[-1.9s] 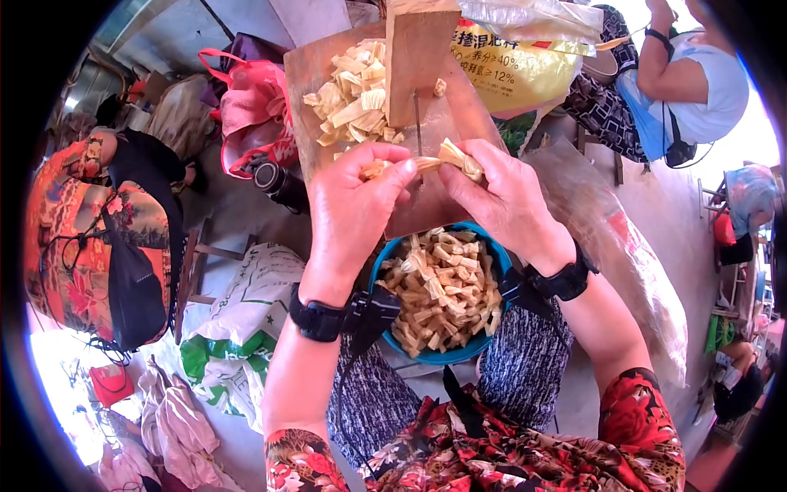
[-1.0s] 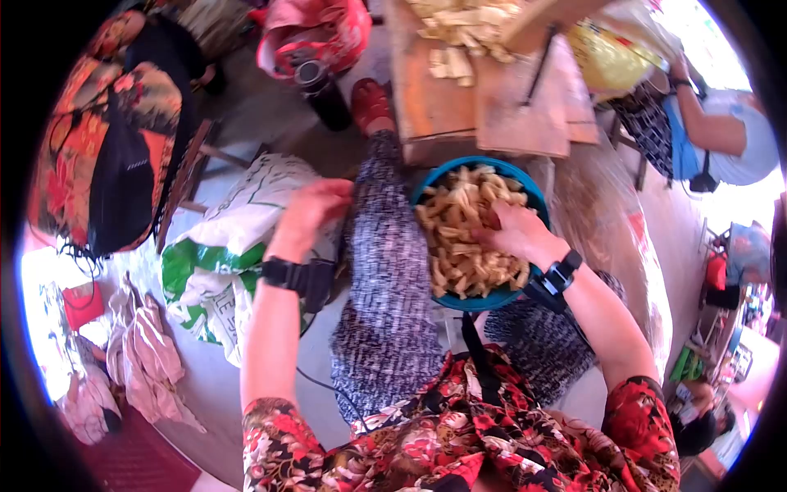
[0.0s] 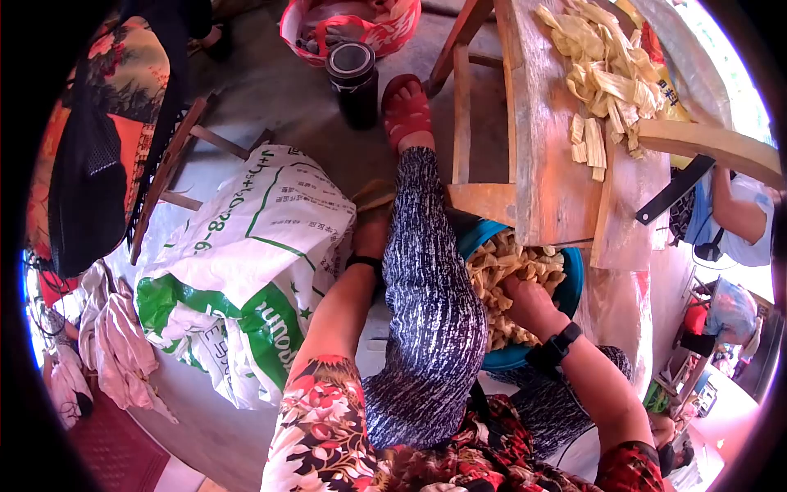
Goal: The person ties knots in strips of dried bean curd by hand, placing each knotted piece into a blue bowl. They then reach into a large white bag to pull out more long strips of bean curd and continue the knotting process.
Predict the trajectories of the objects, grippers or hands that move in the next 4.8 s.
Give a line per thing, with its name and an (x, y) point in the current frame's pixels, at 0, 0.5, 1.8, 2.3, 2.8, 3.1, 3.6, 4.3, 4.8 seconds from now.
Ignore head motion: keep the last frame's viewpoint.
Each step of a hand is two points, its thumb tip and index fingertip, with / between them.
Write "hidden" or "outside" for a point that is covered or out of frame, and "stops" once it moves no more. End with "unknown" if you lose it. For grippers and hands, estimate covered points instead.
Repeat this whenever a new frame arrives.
long dried bean curd strip: (375, 199) (352, 330) outside outside (640, 480) (638, 486) outside (610, 490) outside
left hand: (390, 218)/(383, 213) (339, 354)/(351, 342) (265, 443)/(264, 433) unknown

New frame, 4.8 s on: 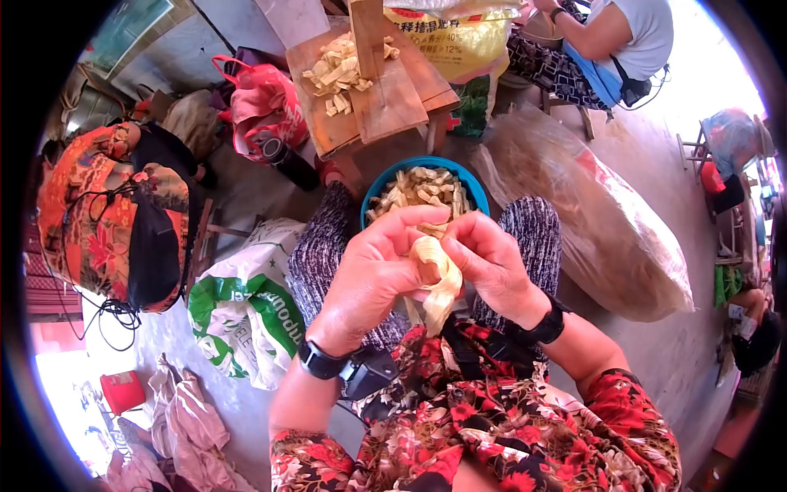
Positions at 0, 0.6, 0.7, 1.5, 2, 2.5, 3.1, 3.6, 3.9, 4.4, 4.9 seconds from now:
long dried bean curd strip: (438, 271) (439, 253) (436, 256) (370, 237) (366, 245) (385, 102) (411, 110) (409, 212) (411, 193) (418, 198) (425, 187)
left hand: (439, 260)/(439, 235) (422, 245)/(422, 225) (414, 238)/(414, 220) (342, 236)/(345, 234) (355, 249)/(351, 241) (362, 103)/(359, 113) (384, 145)/(381, 129) (406, 194)/(410, 172) (411, 197)/(407, 186) (415, 196)/(434, 212) (385, 202)/(386, 198)
right hand: (447, 243)/(448, 243) (464, 239)/(441, 218) (469, 248)/(436, 225) (403, 229)/(412, 262) (370, 242)/(384, 281) (406, 96)/(414, 99) (452, 74)/(439, 84) (428, 182)/(426, 199) (434, 205)/(435, 165) (440, 184)/(434, 150) (474, 174)/(463, 206)

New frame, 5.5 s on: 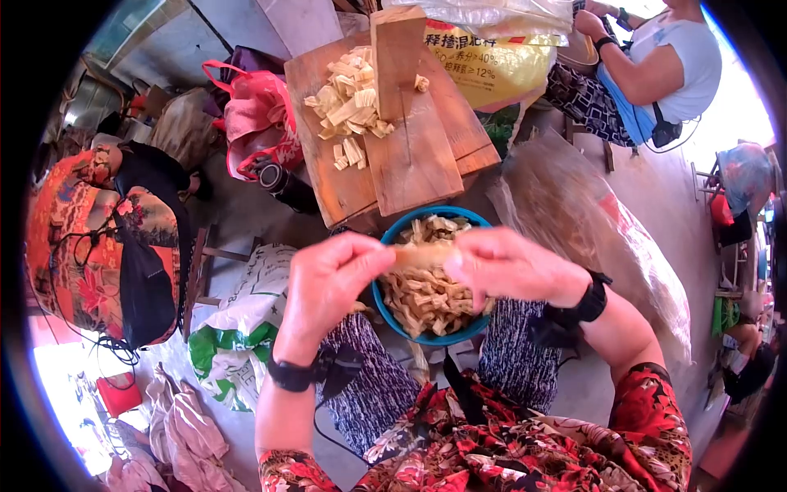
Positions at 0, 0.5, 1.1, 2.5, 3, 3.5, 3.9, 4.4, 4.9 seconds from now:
long dried bean curd strip: (418, 256) (388, 171) (476, 348) (474, 315) (429, 266) (395, 167) (483, 291) (470, 322) (476, 344)
left hand: (387, 252)/(384, 254) (378, 166)/(372, 187) (464, 343)/(469, 315) (426, 321)/(423, 310) (398, 261)/(391, 259) (388, 166)/(383, 179) (443, 292)/(444, 288) (473, 317)/(472, 308) (470, 344)/(485, 323)
right hand: (450, 265)/(456, 282) (441, 164)/(461, 169) (519, 316)/(502, 324) (524, 313)/(509, 336) (461, 274)/(469, 290) (443, 163)/(465, 170) (546, 273)/(530, 270) (497, 313)/(494, 290) (508, 345)/(491, 278)

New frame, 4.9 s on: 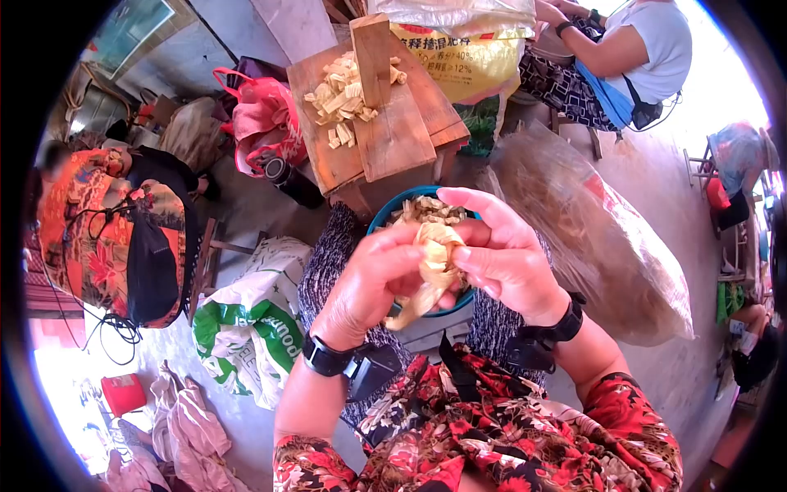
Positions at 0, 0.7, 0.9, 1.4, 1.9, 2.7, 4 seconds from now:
long dried bean curd strip: (437, 255) (444, 238) (422, 247) (368, 126) (464, 150) (462, 230) (434, 253)
left hand: (429, 250)/(445, 240) (415, 247)/(410, 240) (411, 250)/(407, 244) (364, 128)/(354, 138) (417, 209)/(422, 212) (461, 238)/(464, 224) (421, 259)/(422, 245)
right hand: (463, 249)/(445, 197) (457, 210)/(442, 250) (439, 248)/(452, 275) (406, 117)/(417, 121) (528, 105)/(509, 111) (476, 233)/(487, 190) (448, 248)/(451, 288)

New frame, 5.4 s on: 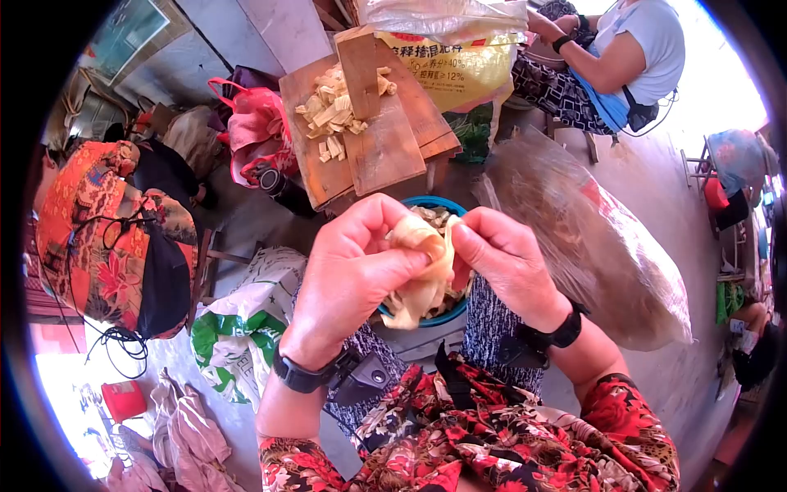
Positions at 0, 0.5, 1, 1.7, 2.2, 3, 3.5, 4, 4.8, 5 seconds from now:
long dried bean curd strip: (424, 261) (449, 248) (415, 251) (432, 277) (373, 145) (400, 264) (431, 298) (434, 272) (426, 279) (433, 284)
left hand: (430, 253)/(427, 227) (439, 257)/(437, 228) (421, 250)/(434, 261) (414, 275)/(410, 267) (354, 153)/(349, 161) (384, 264)/(393, 265) (440, 288)/(429, 266) (429, 284)/(427, 273) (430, 292)/(439, 300) (444, 313)/(434, 295)
right hand: (459, 229)/(451, 249) (470, 244)/(459, 206) (459, 243)/(456, 229) (432, 260)/(423, 288) (394, 142)/(403, 143) (431, 247)/(431, 238) (445, 268)/(435, 277) (442, 278)/(447, 243) (465, 269)/(456, 250) (439, 292)/(440, 309)

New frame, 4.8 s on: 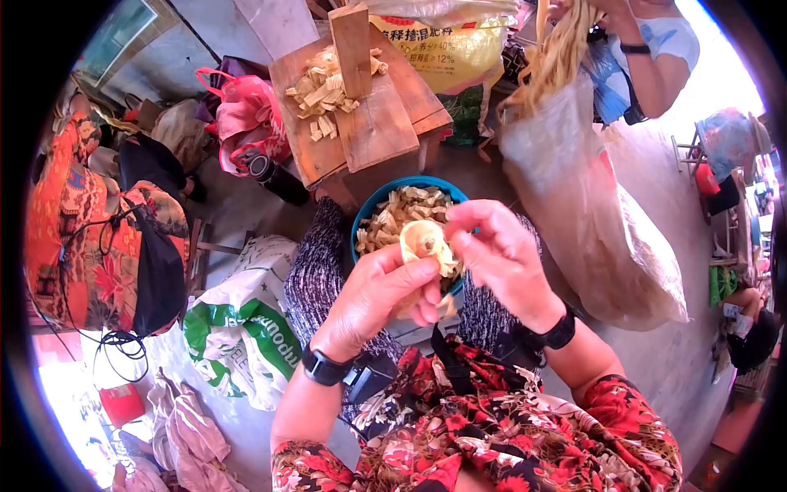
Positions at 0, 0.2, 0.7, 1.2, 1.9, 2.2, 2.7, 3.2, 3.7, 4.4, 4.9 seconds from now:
long dried bean curd strip: (424, 246) (432, 252) (435, 255) (389, 184) (392, 142) (435, 213) (428, 285) (416, 272) (413, 261) (425, 299) (437, 318)
left hand: (429, 259)/(437, 269) (444, 282)/(432, 265) (397, 260)/(396, 248) (365, 193)/(360, 196) (390, 146)/(391, 161) (392, 230)/(401, 235) (424, 263)/(422, 246) (395, 251)/(396, 232) (423, 268)/(420, 268) (358, 295)/(364, 288) (387, 307)/(387, 290)
right hand: (465, 233)/(454, 215) (439, 258)/(440, 278) (453, 226)/(434, 262) (413, 177)/(423, 201) (405, 131)/(395, 141) (478, 181)/(460, 187) (427, 242)/(425, 253) (441, 262)/(417, 224) (437, 262)/(444, 285) (480, 290)/(481, 326) (438, 309)/(427, 341)

